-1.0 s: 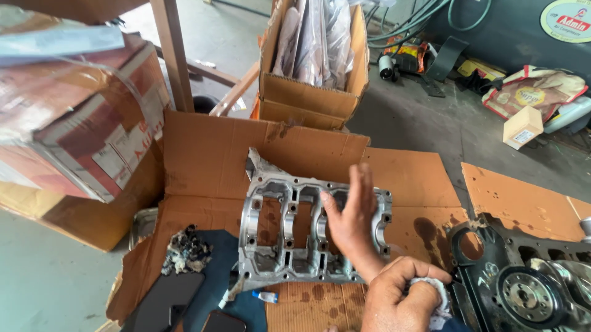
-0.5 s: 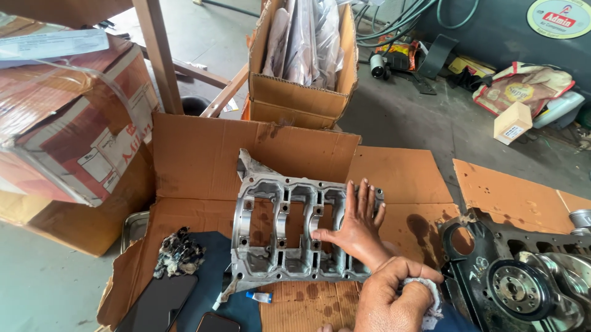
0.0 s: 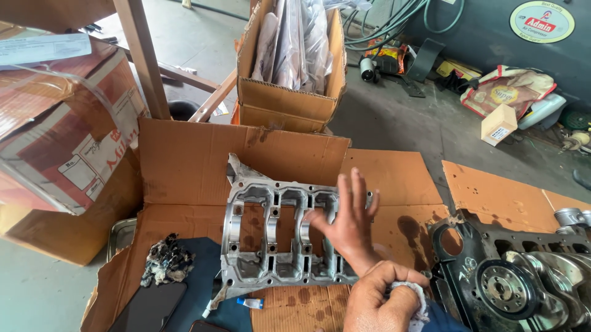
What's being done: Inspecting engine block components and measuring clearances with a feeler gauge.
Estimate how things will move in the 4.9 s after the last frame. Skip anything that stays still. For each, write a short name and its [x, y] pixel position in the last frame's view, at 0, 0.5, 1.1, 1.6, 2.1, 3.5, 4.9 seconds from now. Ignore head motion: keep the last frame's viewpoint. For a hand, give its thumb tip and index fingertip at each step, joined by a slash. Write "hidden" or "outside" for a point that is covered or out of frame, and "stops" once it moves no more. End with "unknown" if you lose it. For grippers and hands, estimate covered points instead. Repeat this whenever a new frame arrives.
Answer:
silver aluminum engine bedplate: [295, 234] [295, 234] [295, 234] [295, 234] [295, 234] [295, 234] [311, 254]
small white rag: [415, 301] [421, 303] [366, 272] [369, 277] hidden [378, 283] hidden
left hand: [409, 292]/[421, 286] [414, 298]/[425, 291] [358, 263]/[365, 253] [358, 264]/[366, 257] [390, 280]/[395, 282] [375, 271]/[384, 280] [229, 205]/[257, 229]
right hand: [311, 217]/[351, 176] [333, 225]/[373, 182] [371, 257]/[396, 209] [362, 217]/[403, 190] [388, 265]/[422, 213] [399, 314]/[389, 282] [401, 228]/[371, 240]

